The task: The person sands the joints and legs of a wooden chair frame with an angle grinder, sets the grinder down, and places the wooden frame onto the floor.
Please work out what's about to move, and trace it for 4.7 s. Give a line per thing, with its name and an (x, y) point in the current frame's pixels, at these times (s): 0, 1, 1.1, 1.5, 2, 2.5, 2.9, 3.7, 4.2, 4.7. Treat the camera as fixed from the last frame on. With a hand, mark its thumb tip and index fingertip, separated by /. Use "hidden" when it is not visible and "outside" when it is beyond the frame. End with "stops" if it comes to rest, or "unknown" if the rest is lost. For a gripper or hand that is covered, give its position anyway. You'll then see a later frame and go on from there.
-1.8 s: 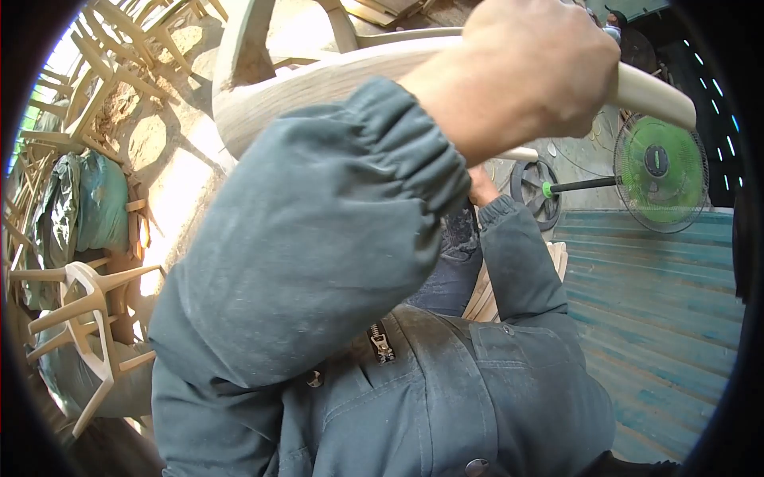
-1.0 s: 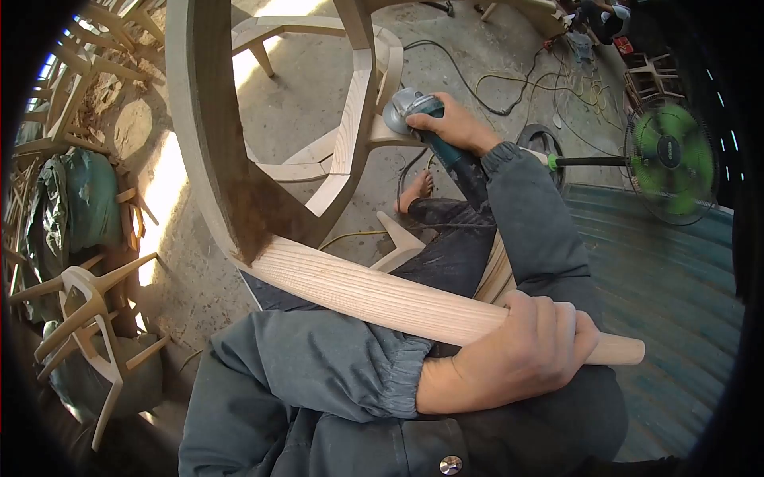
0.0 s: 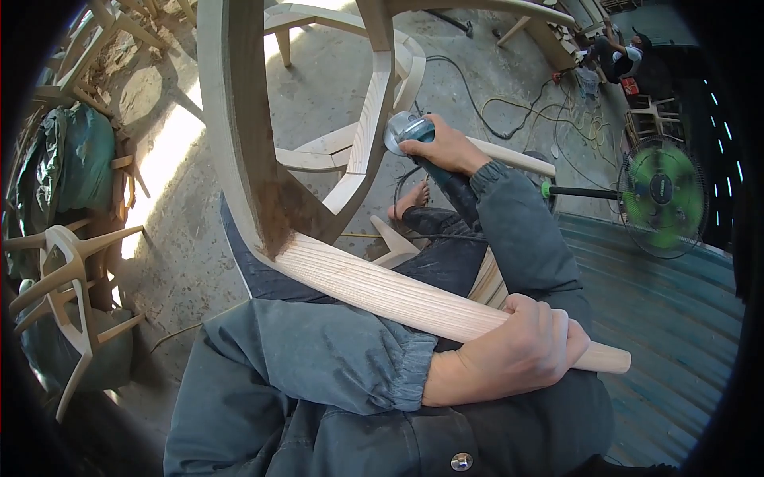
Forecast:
wooden chair frame: (296, 212) (293, 213) (294, 212) (289, 215) (290, 219) (279, 222) (354, 288) (316, 265) (352, 202) (344, 197)
teal angle grinder: (439, 165) (440, 139) (439, 140) (445, 173) (436, 142) (444, 197) (429, 238) (433, 244) (434, 220) (424, 225)
left hand: (558, 330)/(549, 322) (561, 329)/(555, 319) (564, 327)/(558, 317) (562, 330)/(556, 319) (570, 323)/(563, 311) (572, 323)/(566, 314) (333, 74)/(306, 7) (216, 230)/(211, 242) (292, 166)/(279, 173) (248, 196)/(227, 189)
right hand: (403, 148)/(426, 122) (404, 115)/(428, 98) (402, 115)/(426, 98) (413, 164)/(434, 132) (396, 121)/(425, 99) (418, 183)/(444, 149) (416, 221)/(440, 184) (435, 221)/(431, 205) (437, 192)/(430, 181) (418, 209)/(419, 178)

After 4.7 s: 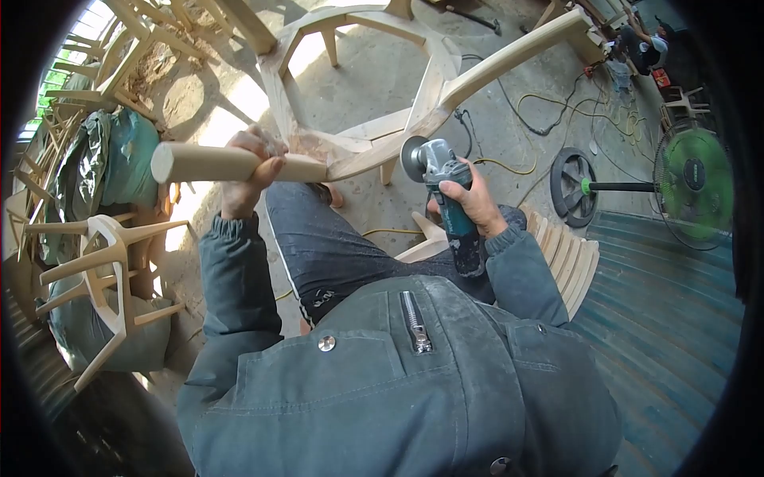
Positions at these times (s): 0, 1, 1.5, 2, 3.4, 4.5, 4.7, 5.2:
wooden chair frame: (364, 157) (335, 106) stops
teal angle grinder: (452, 203) (356, 138) (352, 133) (340, 115) (332, 111) (338, 121) (360, 133) (357, 127)
left hand: (283, 163)/(265, 158) (323, 125)/(358, 137) (324, 125)/(360, 130) (306, 108)/(347, 111) (294, 104)/(338, 108) (304, 114)/(343, 116) (325, 128)/(363, 129) (193, 157)/(164, 152)
right hand: (443, 184)/(447, 160) (330, 141)/(342, 115) (335, 138)/(339, 113) (316, 118)/(326, 98) (305, 115)/(319, 95) (314, 123)/(327, 104) (341, 142)/(350, 116) (340, 87)/(333, 122)

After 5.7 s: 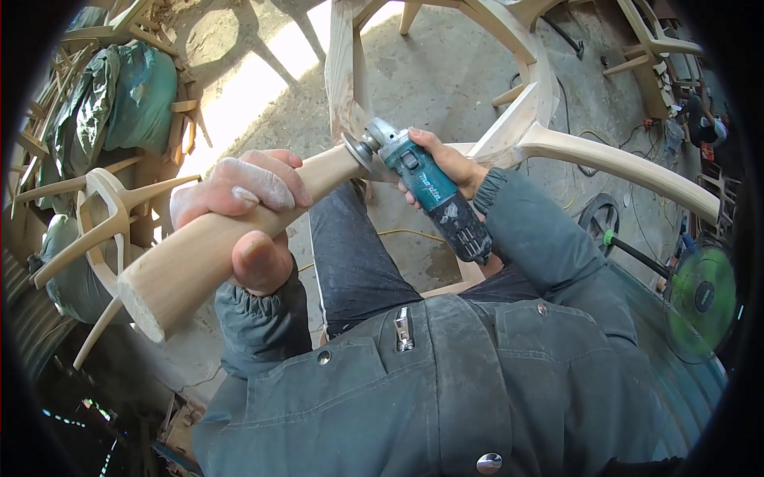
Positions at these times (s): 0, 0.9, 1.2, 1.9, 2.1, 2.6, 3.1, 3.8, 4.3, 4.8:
wooden chair frame: (430, 157) (483, 221) (498, 155) (436, 124) (453, 179) (448, 188) (440, 178) stops
teal angle grinder: (426, 182) (545, 311) (554, 320) (543, 313) (534, 317) (523, 322) (502, 271) (503, 261) (508, 245) (495, 260)
left hand: (244, 274)/(244, 197) (479, 310)/(466, 315) (630, 274)/(637, 232) outside (218, 103)/(201, 98) (305, 207)/(250, 171) (372, 258)/(353, 235) (518, 230)/(499, 238) (506, 205)/(508, 223) (515, 221)/(500, 230)
right hand: (412, 128)/(396, 169) (581, 304)/(545, 287) (589, 317)/(556, 302) (580, 316)/(549, 291) (574, 314)/(544, 293) (563, 322)/(534, 300) (500, 254)/(509, 227) (504, 232)/(517, 224) (494, 208)/(487, 199) (496, 226)/(515, 218)

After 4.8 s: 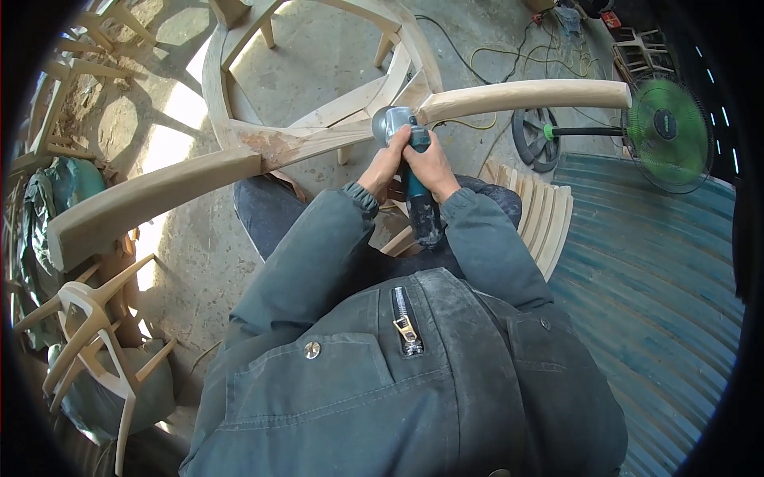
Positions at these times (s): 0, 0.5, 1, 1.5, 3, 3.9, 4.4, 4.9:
teal angle grinder: (414, 176) (417, 178) (336, 178) (390, 182) (423, 173) (419, 163) (417, 165) (414, 183)
left hand: (399, 122)/(405, 148) (408, 120)/(409, 148) (297, 147)/(327, 159) (376, 134)/(383, 150) (416, 130)/(410, 155) (419, 117)/(412, 147) (416, 115)/(413, 147) (418, 148)/(409, 162)
right hand: (397, 145)/(417, 133) (398, 142)/(420, 132) (306, 165)/(326, 135) (368, 156)/(393, 136) (411, 148)/(429, 141) (404, 139)/(424, 128) (403, 135)/(422, 129) (404, 164)/(420, 155)

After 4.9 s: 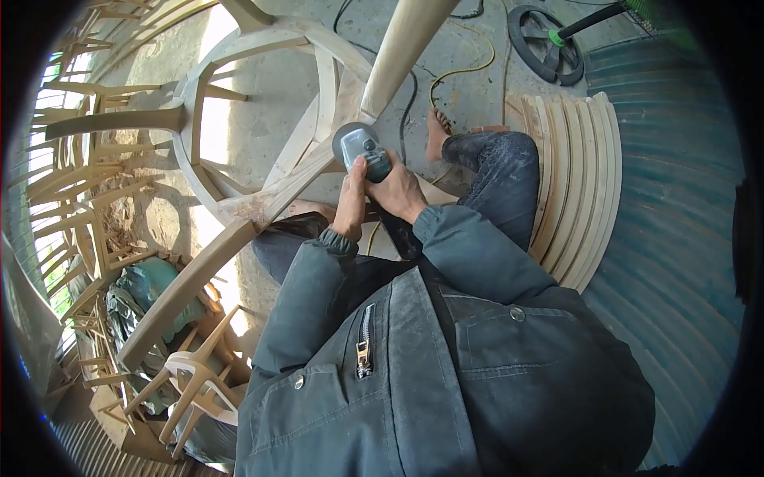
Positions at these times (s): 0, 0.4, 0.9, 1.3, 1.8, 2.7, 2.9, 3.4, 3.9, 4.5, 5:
wooden chair frame: (301, 176) (301, 176) (308, 169) (347, 136) stops
teal angle grinder: (381, 188) (377, 197) (412, 203) (420, 176) (402, 149) (404, 163) (399, 148) (392, 145) (393, 146) (404, 145) (402, 152)
left hand: (356, 158)/(373, 165) (258, 253)/(242, 253) (147, 294)/(150, 293) (187, 284)/(192, 285) (188, 286)/(193, 284) (185, 286)/(192, 284) (183, 286)/(189, 284) (175, 287)/(186, 285) stops
right hand: (354, 179)/(381, 152) (353, 194)/(369, 162) (409, 187)/(399, 170) (431, 145)/(421, 144) (413, 118)/(405, 118) (428, 131)/(402, 134) (432, 118)/(398, 122) (428, 118)/(388, 124) (429, 115)/(388, 120) (403, 118)/(413, 109) (400, 122)/(403, 111)

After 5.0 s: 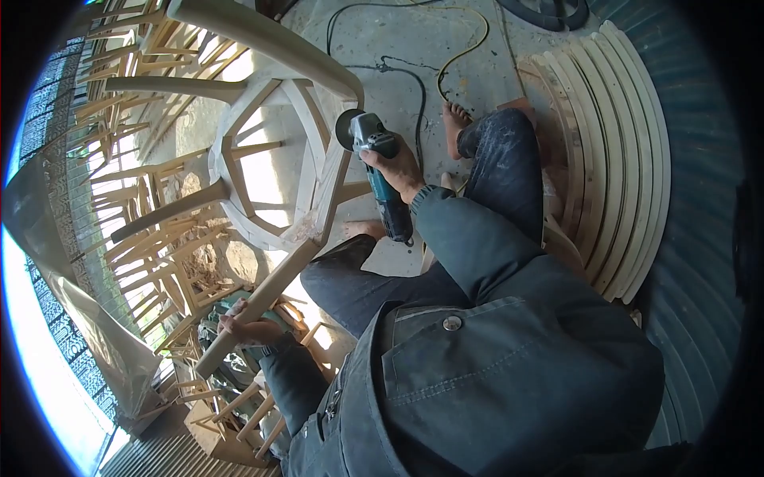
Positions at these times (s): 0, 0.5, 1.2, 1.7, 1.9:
wooden chair frame: (333, 173) (319, 195) (253, 283) (296, 224) (296, 224)
teal angle grinder: (382, 175) (379, 196) (341, 234) (339, 248) (334, 243)
left hand: (221, 316)/(231, 313) (225, 315)/(229, 317) (247, 311)/(245, 315) (297, 250)/(337, 227) (292, 247)/(335, 223)
right hand: (362, 154)/(377, 135) (352, 186)/(366, 154) (307, 243)/(316, 199) (315, 260)/(312, 220) (310, 255)/(310, 217)

